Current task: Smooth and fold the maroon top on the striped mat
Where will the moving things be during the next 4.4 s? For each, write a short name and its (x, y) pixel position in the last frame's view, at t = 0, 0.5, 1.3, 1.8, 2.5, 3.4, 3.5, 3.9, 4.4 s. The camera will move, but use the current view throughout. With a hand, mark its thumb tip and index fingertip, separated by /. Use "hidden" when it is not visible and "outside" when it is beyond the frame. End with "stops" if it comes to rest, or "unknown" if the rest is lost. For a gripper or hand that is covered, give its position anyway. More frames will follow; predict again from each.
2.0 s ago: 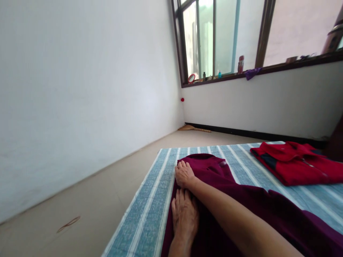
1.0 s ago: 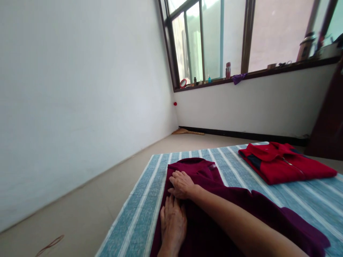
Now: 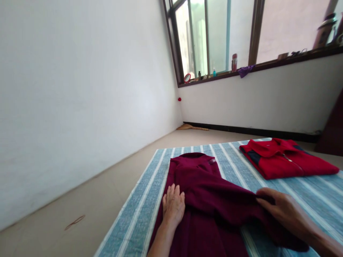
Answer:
left hand: (180, 194)/(177, 187) (172, 189)/(176, 184) (171, 187)/(169, 190) (172, 175)/(171, 179) (175, 171)/(172, 173) (177, 165)/(180, 165) (180, 167)/(182, 167) (180, 167)/(181, 166) (188, 168)/(190, 168)
right hand: (256, 197)/(255, 199) (253, 203)/(252, 203) (245, 205)/(251, 212) (247, 202)/(250, 209) (247, 199)/(250, 205) (245, 197)/(246, 201) (246, 195)/(247, 198) (248, 198)/(249, 203) (228, 213)/(220, 211)

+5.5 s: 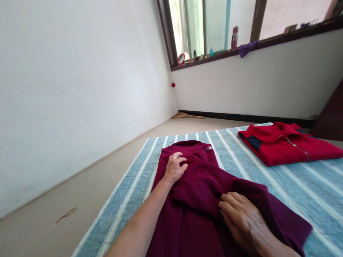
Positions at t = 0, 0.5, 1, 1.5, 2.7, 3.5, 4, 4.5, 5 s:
maroon top: (196, 196) (195, 196) (194, 196) (196, 195) (197, 198) (199, 198) (197, 201) (195, 206) (197, 208)
left hand: (186, 164)/(187, 161) (186, 161)/(188, 164) (167, 148)/(169, 152) unknown
right hand: (225, 208)/(217, 210) (225, 208)/(218, 213) (224, 208)/(219, 215) (223, 206)/(222, 217) (222, 206)/(223, 215) (222, 207)/(223, 215) stops

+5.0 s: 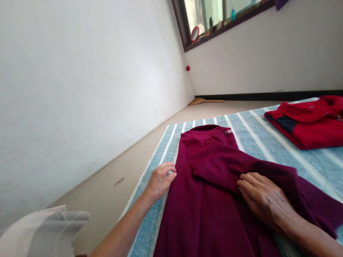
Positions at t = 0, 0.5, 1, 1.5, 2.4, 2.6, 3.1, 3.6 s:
maroon top: (213, 181) (214, 182) (219, 187) (215, 185) (216, 189) (217, 184) (215, 180) (214, 179)
left hand: (174, 173)/(176, 174) (180, 174)/(182, 173) (182, 171)/(183, 173) (136, 182)/(135, 187) (170, 167)/(172, 167) (178, 155)/(178, 154) (179, 158)/(179, 154) (178, 159)/(179, 155)

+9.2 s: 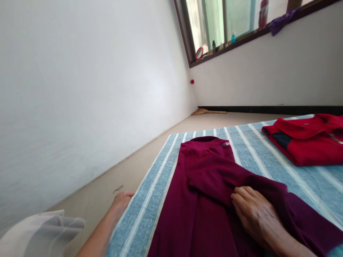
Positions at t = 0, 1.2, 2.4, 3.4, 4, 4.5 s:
maroon top: (210, 191) (210, 189) (211, 190) (212, 203) (215, 224) (213, 230)
left hand: (138, 197)/(136, 200) (196, 158)/(190, 152) (192, 152)/(191, 149) (178, 205)/(182, 190) outside outside
right hand: (236, 199)/(231, 202) (236, 200)/(231, 203) (235, 199)/(230, 202) (237, 201)/(235, 204) (239, 201)/(239, 204) (239, 201)/(241, 206)

